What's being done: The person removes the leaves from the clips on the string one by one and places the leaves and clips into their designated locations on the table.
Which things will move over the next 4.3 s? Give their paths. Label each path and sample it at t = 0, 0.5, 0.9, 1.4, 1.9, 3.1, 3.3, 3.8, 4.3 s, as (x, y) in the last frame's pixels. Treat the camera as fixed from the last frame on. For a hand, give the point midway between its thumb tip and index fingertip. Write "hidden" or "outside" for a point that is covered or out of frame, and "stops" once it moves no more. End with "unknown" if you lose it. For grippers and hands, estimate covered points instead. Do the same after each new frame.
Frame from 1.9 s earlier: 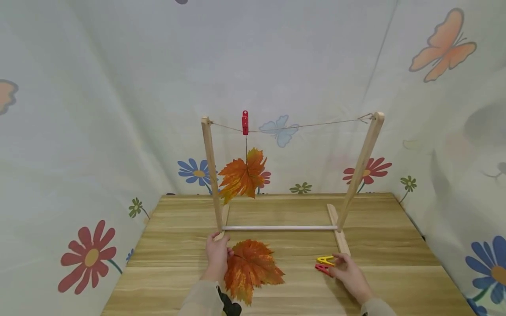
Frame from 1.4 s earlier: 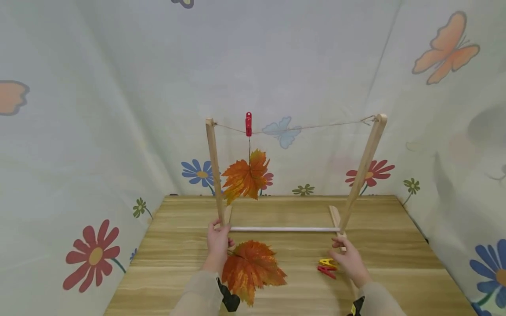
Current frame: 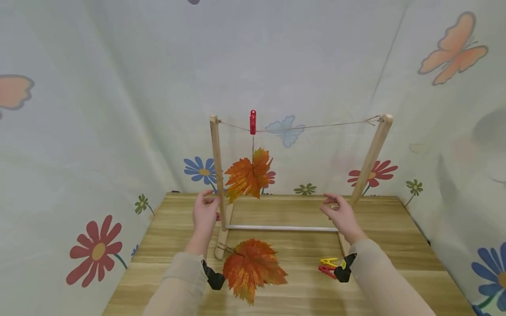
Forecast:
orange maple leaf: (249, 176) (249, 176) (249, 176) (249, 176) (249, 176) (249, 176) (249, 176) (249, 176) (260, 177)
left hand: (213, 192) (211, 184) (213, 179) (218, 170) (226, 158) (243, 145) (245, 143) (250, 140) (253, 143)
right hand: (315, 198) (314, 184) (312, 177) (305, 170) (300, 164) (285, 149) (283, 144) (276, 134) (272, 126)

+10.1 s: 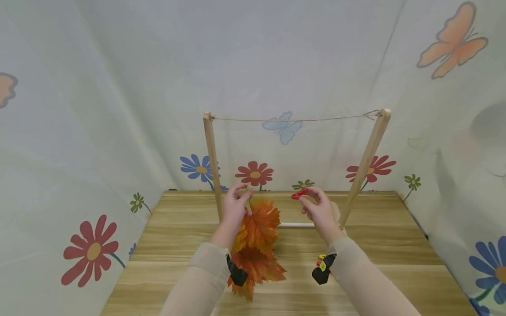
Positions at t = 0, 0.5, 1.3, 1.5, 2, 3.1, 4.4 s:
orange maple leaf: (258, 225) (255, 237) (250, 251) (248, 255) (245, 258) (242, 260) (241, 264)
red clothespin: (300, 193) (305, 207) (311, 220) (312, 223) (316, 232) (321, 248) (325, 265)
left hand: (245, 187) (238, 196) (228, 212) (225, 214) (220, 221) (213, 227) (208, 235)
right hand: (297, 191) (303, 204) (308, 216) (310, 220) (314, 229) (319, 245) (324, 270)

